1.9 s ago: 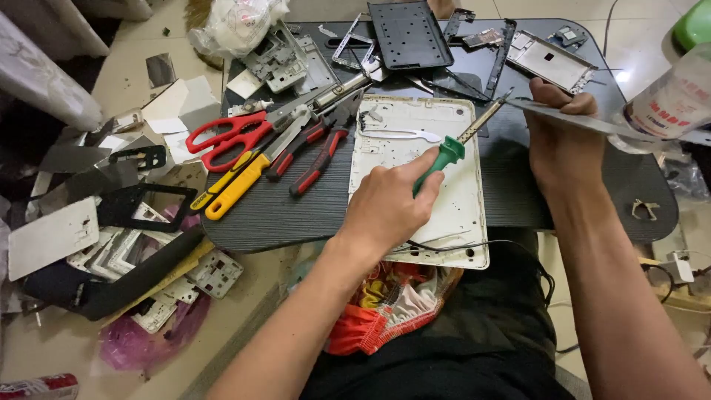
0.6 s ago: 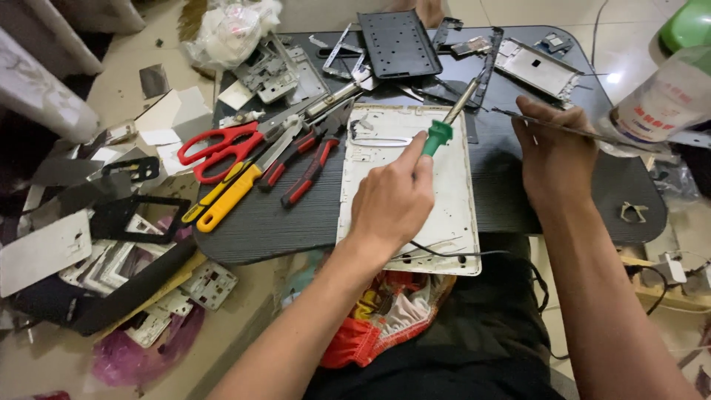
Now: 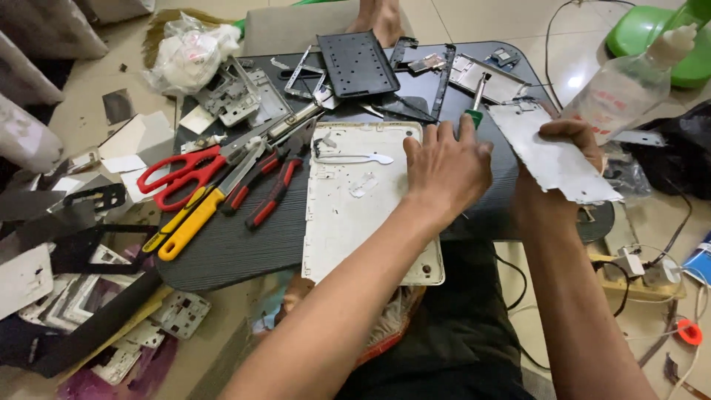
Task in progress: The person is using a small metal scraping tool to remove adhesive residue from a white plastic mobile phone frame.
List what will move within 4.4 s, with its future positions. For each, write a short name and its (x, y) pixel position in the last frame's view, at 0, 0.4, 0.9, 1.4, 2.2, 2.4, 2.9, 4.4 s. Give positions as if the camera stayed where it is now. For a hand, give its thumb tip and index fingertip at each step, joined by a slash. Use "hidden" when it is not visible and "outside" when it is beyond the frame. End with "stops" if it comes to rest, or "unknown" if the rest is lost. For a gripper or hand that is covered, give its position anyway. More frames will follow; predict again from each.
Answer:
green-handled soldering iron: (473, 116) (464, 133) stops
thin grey-white phone frame plate: (549, 153) (468, 153) (412, 185) (419, 183) (397, 196) (397, 212) (388, 223) (390, 226)
metal tweezers (scraping tool): (370, 271) (370, 271) (370, 271) (370, 271) (296, 227) (306, 198) (307, 204) hidden
left hand: (484, 145)/(462, 116) (366, 178)/(365, 170) (350, 189)/(350, 185) (314, 192)/(313, 200) (323, 222)/(328, 222) (318, 197)/(327, 198) (329, 195)/(331, 194) (339, 193)/(344, 195)
right hand: (534, 137)/(549, 135) (477, 146)/(462, 126) (441, 171)/(415, 145) (430, 161)/(448, 155) (412, 176)/(423, 164) (401, 182)/(413, 168) (380, 186)/(406, 181) (383, 188)/(403, 172)

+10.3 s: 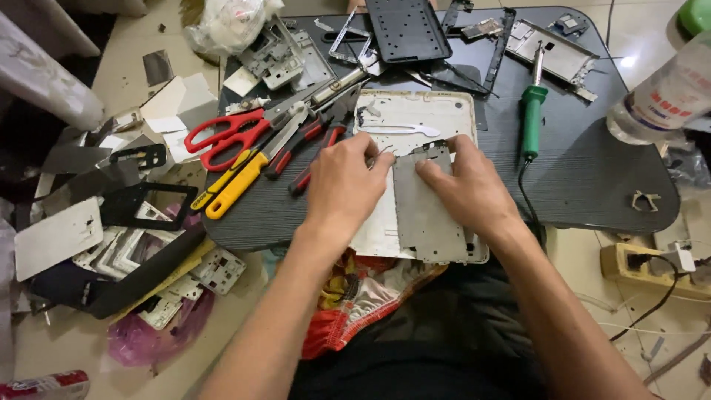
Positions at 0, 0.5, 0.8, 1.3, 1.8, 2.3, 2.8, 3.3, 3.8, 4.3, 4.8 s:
thin grey-white phone frame plate: (428, 203) (428, 204) (427, 203) (429, 199) (434, 193) (410, 158) (416, 160) (422, 155) stops
metal tweezers (scraping tool): (381, 153) (371, 163) (365, 162) (355, 160) (344, 157) (334, 168) (344, 147) (341, 163) stops
left hand: (388, 157)/(375, 164) (377, 173)/(373, 185) (374, 166)/(370, 178) (397, 165)/(381, 166) (360, 162)/(348, 153) (346, 176)/(345, 167) (366, 141)/(361, 138) (362, 154)/(362, 157) stops
right hand: (423, 165)/(446, 153) (422, 166)/(444, 154) (424, 167)/(444, 152) (425, 162)/(445, 150) (408, 164)/(400, 137) (404, 142)/(387, 126) (397, 150)/(392, 146) (399, 147)/(401, 124) (396, 145)/(401, 139) stops

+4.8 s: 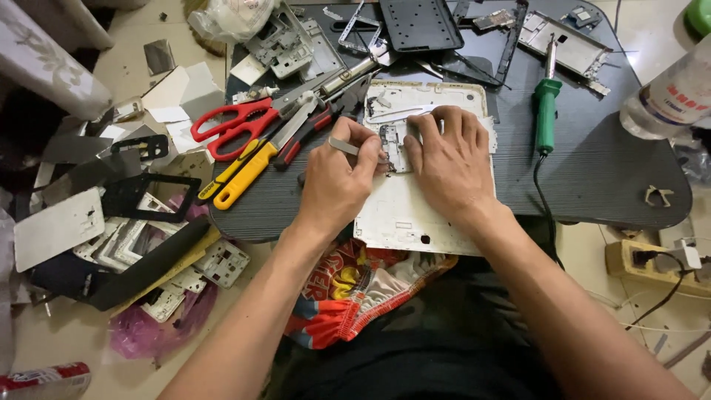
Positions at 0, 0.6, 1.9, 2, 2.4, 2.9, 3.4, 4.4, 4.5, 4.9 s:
metal tweezers (scraping tool): (353, 150) (354, 154) (348, 149) (352, 153) (351, 152) (352, 152) (348, 143) (346, 135) (343, 135) (347, 128)
left hand: (376, 140)/(377, 145) (374, 145)/(378, 148) (372, 138)/(373, 144) (374, 142)/(375, 149) (375, 141)/(374, 145) (373, 140)/(372, 147) (365, 133)/(369, 141) (366, 130)/(367, 139) (362, 126)/(366, 135) (366, 127)/(369, 134)

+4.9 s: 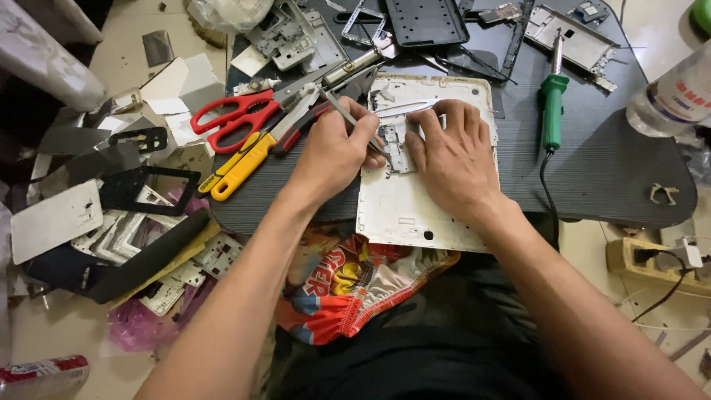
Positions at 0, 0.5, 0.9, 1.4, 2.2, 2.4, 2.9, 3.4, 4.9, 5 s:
thin grey-white phone frame plate: (438, 141) (439, 149) (494, 155) (514, 170) (445, 151) stops
metal tweezers (scraping tool): (353, 122) (340, 134) (350, 129) (354, 140) (360, 158) (365, 157) (369, 157) (370, 156) (366, 190) (367, 193)
left hand: (372, 122)/(375, 128) (355, 114)/(352, 127) (368, 143)/(337, 135) (426, 166)/(422, 157) (373, 164)/(391, 155) (385, 159)/(396, 153) (384, 159)/(391, 167) (383, 157)/(391, 164) (388, 169)/(389, 178) (384, 167)/(391, 176)
right hand: (410, 131)/(413, 123) (412, 121)/(427, 120) (467, 116)/(488, 127) (485, 132)/(511, 145) (412, 107)/(429, 136) (416, 105)/(432, 137) (416, 95)/(427, 136) (414, 98)/(427, 138) (410, 104)/(429, 142) (409, 104)/(428, 142)

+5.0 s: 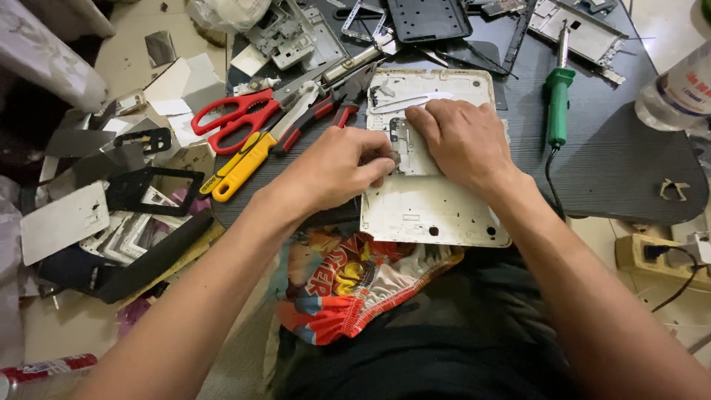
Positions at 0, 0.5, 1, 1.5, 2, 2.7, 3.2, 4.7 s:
metal tweezers (scraping tool): (366, 191) (368, 193) (365, 195) (369, 190) (366, 193) (373, 201) (353, 157) (372, 159)
left hand: (382, 165)/(390, 174) (390, 165)/(393, 173) (391, 177)/(392, 182) (380, 163)/(390, 172) (385, 166)/(385, 180) (390, 176)/(395, 190) (383, 166)/(389, 174) (385, 162)/(390, 176)

